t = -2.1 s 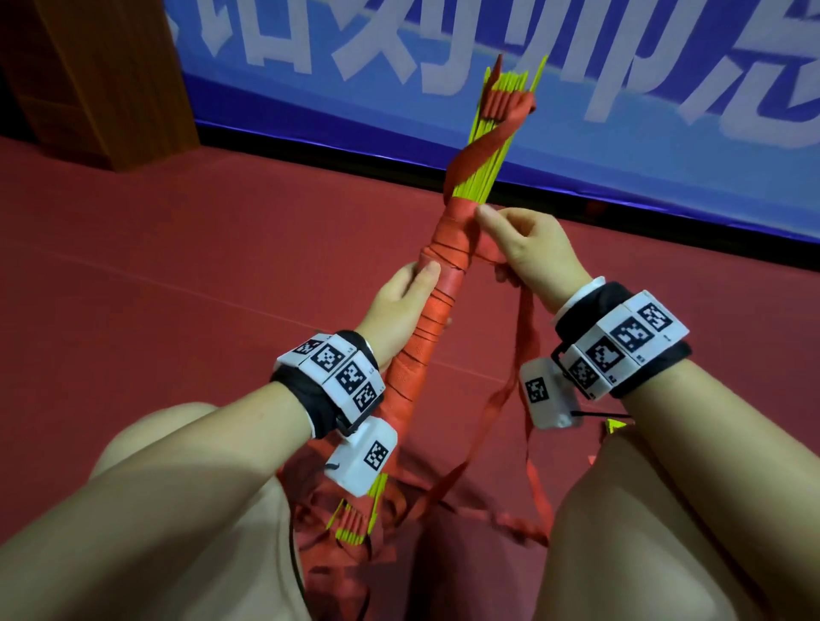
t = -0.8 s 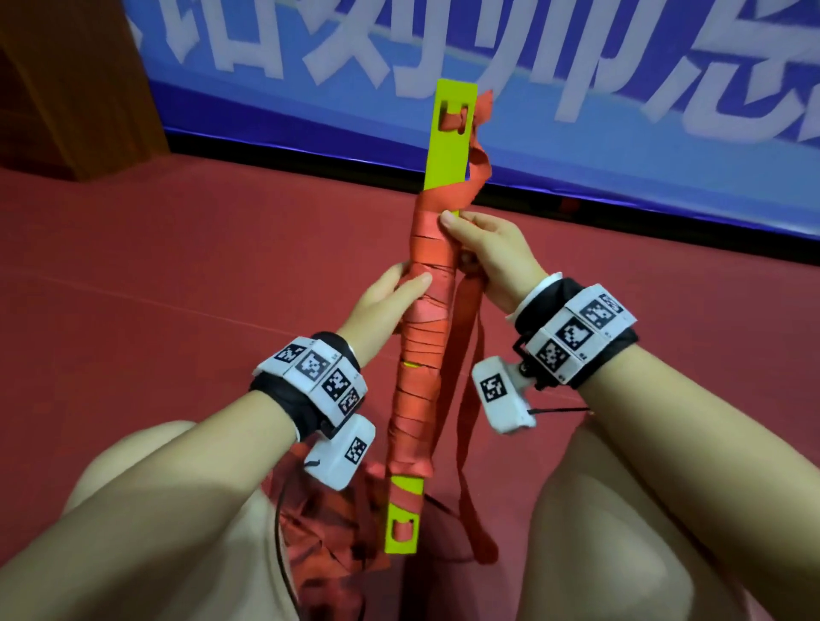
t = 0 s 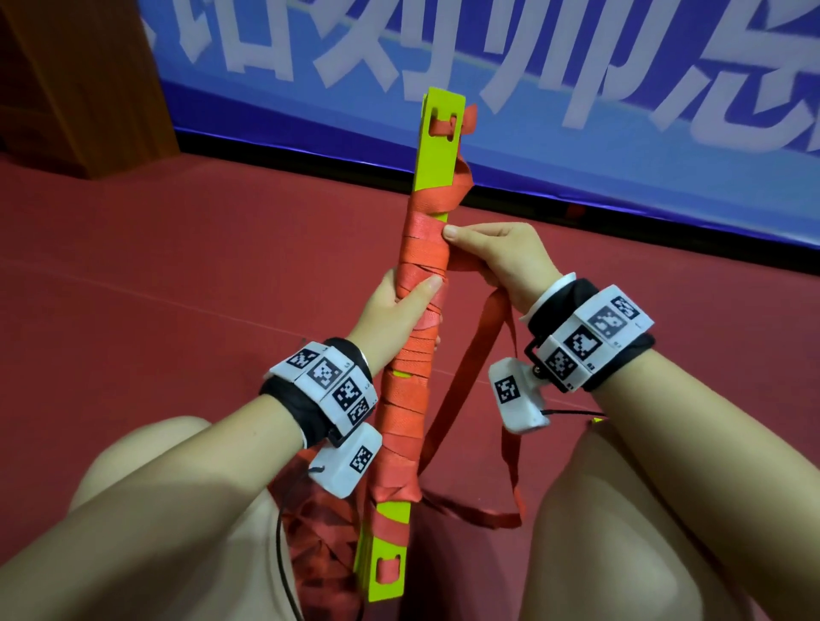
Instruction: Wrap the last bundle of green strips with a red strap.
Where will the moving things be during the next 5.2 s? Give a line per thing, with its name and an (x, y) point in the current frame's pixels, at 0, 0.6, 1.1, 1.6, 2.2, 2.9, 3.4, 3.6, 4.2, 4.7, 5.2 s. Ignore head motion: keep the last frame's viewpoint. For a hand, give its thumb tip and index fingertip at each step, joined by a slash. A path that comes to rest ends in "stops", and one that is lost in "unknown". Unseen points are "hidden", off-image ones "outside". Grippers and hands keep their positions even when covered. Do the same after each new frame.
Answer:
bundle of green strips: (414, 330) (400, 327) (417, 328) (408, 307) (401, 331) (437, 314) (416, 316) (419, 319) (425, 327) (404, 310) (382, 319)
red strap: (496, 307) (465, 321) (466, 335) (481, 312) (468, 330) (479, 325) (481, 305) (492, 308) (484, 335) (454, 318) (486, 321)
left hand: (435, 277)/(430, 279) (396, 270)/(408, 267) (419, 282)/(408, 249) (421, 270)/(389, 202) (409, 277)/(391, 226) (446, 269)/(447, 247) (429, 276)/(415, 235) (432, 277)/(411, 231) (421, 303)/(409, 241) (409, 245)/(399, 221) (394, 243)/(378, 198)
right hand: (448, 229)/(444, 237) (450, 250)/(449, 255) (433, 242)/(428, 244) (439, 221)/(437, 217) (444, 253)/(446, 253) (437, 213)/(429, 226) (457, 226)/(473, 237) (454, 237)/(479, 241) (440, 240)/(448, 241) (421, 237)/(416, 232) (438, 266)/(448, 272)

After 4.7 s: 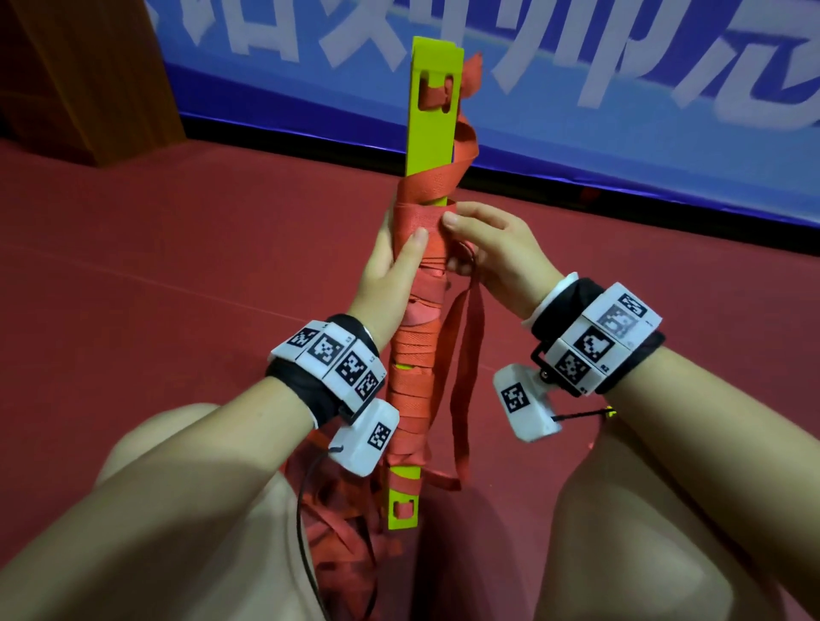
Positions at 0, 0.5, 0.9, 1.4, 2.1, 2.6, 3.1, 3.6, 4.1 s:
bundle of green strips: (420, 297) (397, 306) (403, 316) (408, 333) (429, 311) (429, 306) (421, 323) (448, 282) (428, 288)
red strap: (471, 305) (504, 309) (504, 319) (476, 326) (481, 322) (515, 320) (483, 338) (497, 309) (497, 312)
left hand: (426, 229)/(414, 204) (409, 227)/(393, 180) (416, 243)/(400, 197) (418, 245)/(395, 204) (418, 261)/(395, 203) (462, 289)/(421, 217) (450, 269)/(408, 227) (444, 256)/(457, 265) (441, 256)/(440, 258)
right hand: (438, 221)/(433, 215) (455, 251)/(466, 258) (469, 233)/(464, 234) (451, 246)/(441, 243) (441, 217)/(443, 235) (452, 216)/(443, 228) (433, 233)/(442, 258) (470, 202)/(477, 210) (468, 225)/(480, 232)

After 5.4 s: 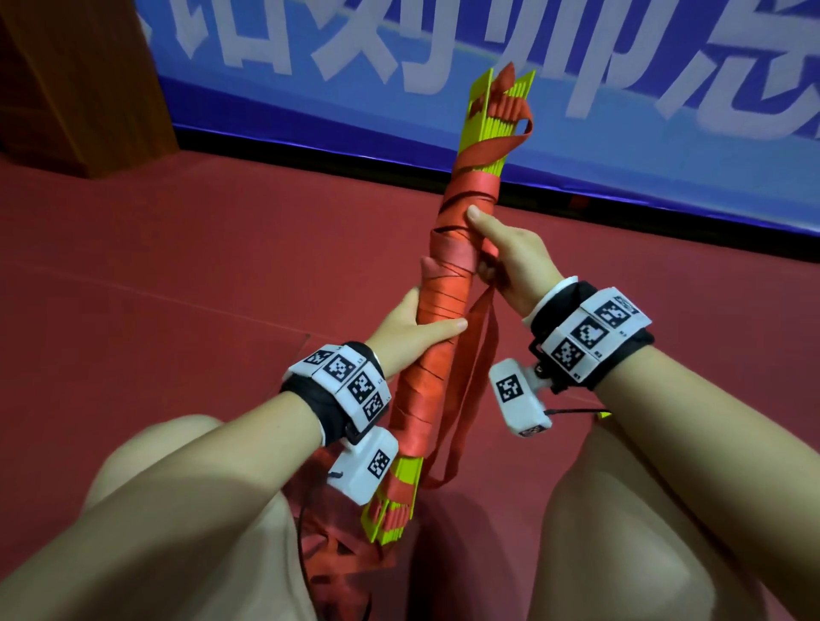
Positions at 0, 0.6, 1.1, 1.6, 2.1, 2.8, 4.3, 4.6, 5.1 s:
bundle of green strips: (443, 294) (424, 298) (382, 295) (376, 312) (396, 292) (412, 268) (418, 260) (412, 267) (444, 260)
red strap: (486, 320) (489, 319) (421, 321) (412, 336) (431, 317) (448, 309) (499, 305) (474, 305) (476, 311)
left hand: (471, 325)/(451, 295) (444, 311)/(423, 290) (383, 317)/(373, 271) (355, 310)/(351, 274) (397, 284)/(367, 230) (415, 277)/(397, 226) (422, 283)/(392, 230) (420, 287)/(389, 231) (426, 280)/(420, 232)
right hand: (462, 209)/(467, 237) (458, 259)/(470, 261) (416, 254)/(413, 265) (373, 240)/(388, 265) (393, 202)/(398, 233) (423, 235)/(439, 223) (468, 232)/(463, 231) (460, 244)/(438, 245) (437, 221)/(450, 246)

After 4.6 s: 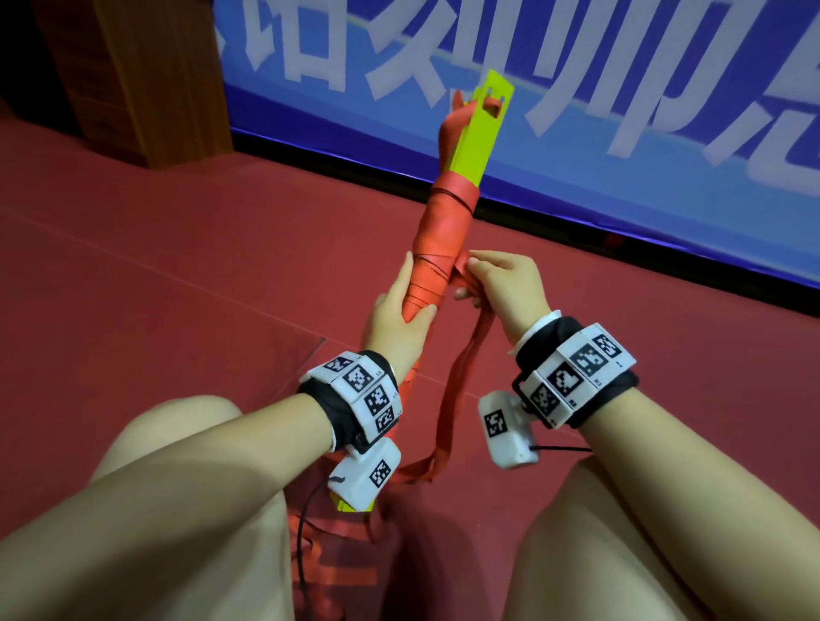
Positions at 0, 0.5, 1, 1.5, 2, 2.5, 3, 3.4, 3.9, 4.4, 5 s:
bundle of green strips: (427, 282) (458, 278) (453, 278) (440, 276) (433, 294) (441, 271) (435, 266) (433, 266) (439, 253) (441, 253) (466, 240)
red strap: (483, 327) (484, 333) (485, 327) (494, 334) (459, 349) (469, 330) (493, 338) (462, 327) (456, 325) (484, 338) (497, 332)
left hand: (432, 303)/(409, 245) (438, 297)/(437, 249) (433, 274)/(461, 303) (436, 279)/(434, 254) (415, 294)/(417, 255) (451, 331)/(438, 272) (441, 300)/(421, 222) (426, 312)/(419, 240) (439, 297)/(428, 255) (439, 302)/(418, 243) (452, 297)/(437, 238)
right hand: (477, 265)/(454, 263) (455, 240)/(466, 266) (472, 233)/(466, 252) (468, 248)/(467, 250) (429, 267)/(438, 267) (447, 242)/(450, 241) (468, 259)/(473, 265) (449, 241)/(452, 243) (451, 230)/(440, 239) (465, 248)/(467, 263) (476, 244)/(495, 257)

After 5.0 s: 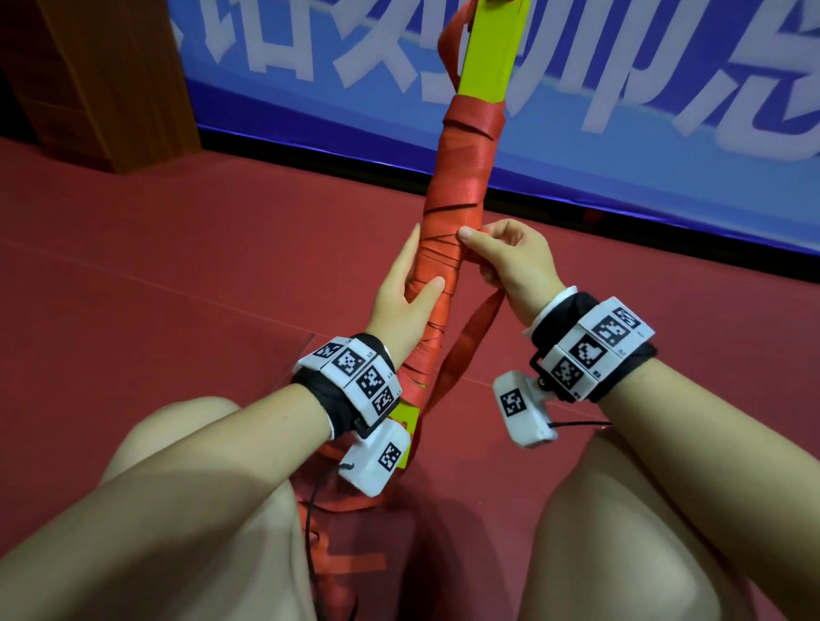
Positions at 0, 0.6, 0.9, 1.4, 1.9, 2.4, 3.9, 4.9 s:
bundle of green strips: (448, 224) (464, 227) (451, 218) (425, 202) (455, 212) (438, 195) (437, 192) (460, 181)
red strap: (486, 314) (480, 314) (483, 309) (474, 306) (465, 310) (481, 299) (484, 305) (458, 306)
left hand: (439, 282)/(419, 224) (429, 272)/(422, 217) (457, 308)/(443, 254) (430, 289)/(396, 223) (449, 300)/(422, 231) (438, 296)/(412, 227) (421, 285)/(401, 211) (446, 296)/(416, 224)
right hand: (459, 228)/(479, 239) (452, 227)/(475, 204) (455, 213)/(460, 192) (455, 224)/(457, 228) (442, 222)/(442, 217) (451, 226)/(447, 236) (457, 222)/(457, 227) (445, 220)/(451, 196)

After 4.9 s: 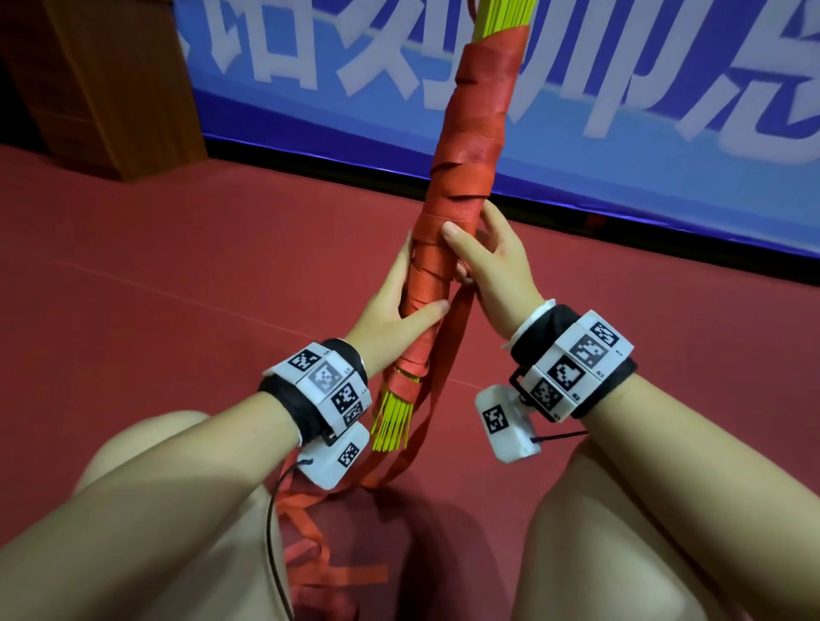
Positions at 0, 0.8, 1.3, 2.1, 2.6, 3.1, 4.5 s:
bundle of green strips: (459, 190) (431, 189) (453, 194) (395, 189) (394, 187) (419, 185) (456, 186)
red strap: (457, 314) (433, 339) (452, 321) (466, 327) (455, 324) (446, 317) (471, 327)
left hand: (446, 303)/(415, 233) (423, 295)/(379, 224) (432, 315)/(398, 245) (412, 280)/(368, 221) (409, 285)/(365, 225) (412, 283)/(376, 212) (433, 297)/(400, 253)
right hand: (444, 229)/(450, 204) (403, 240)/(426, 208) (447, 226)/(458, 200) (437, 253)/(446, 232) (458, 241)/(454, 243) (457, 240)/(441, 230) (452, 219)/(443, 239)

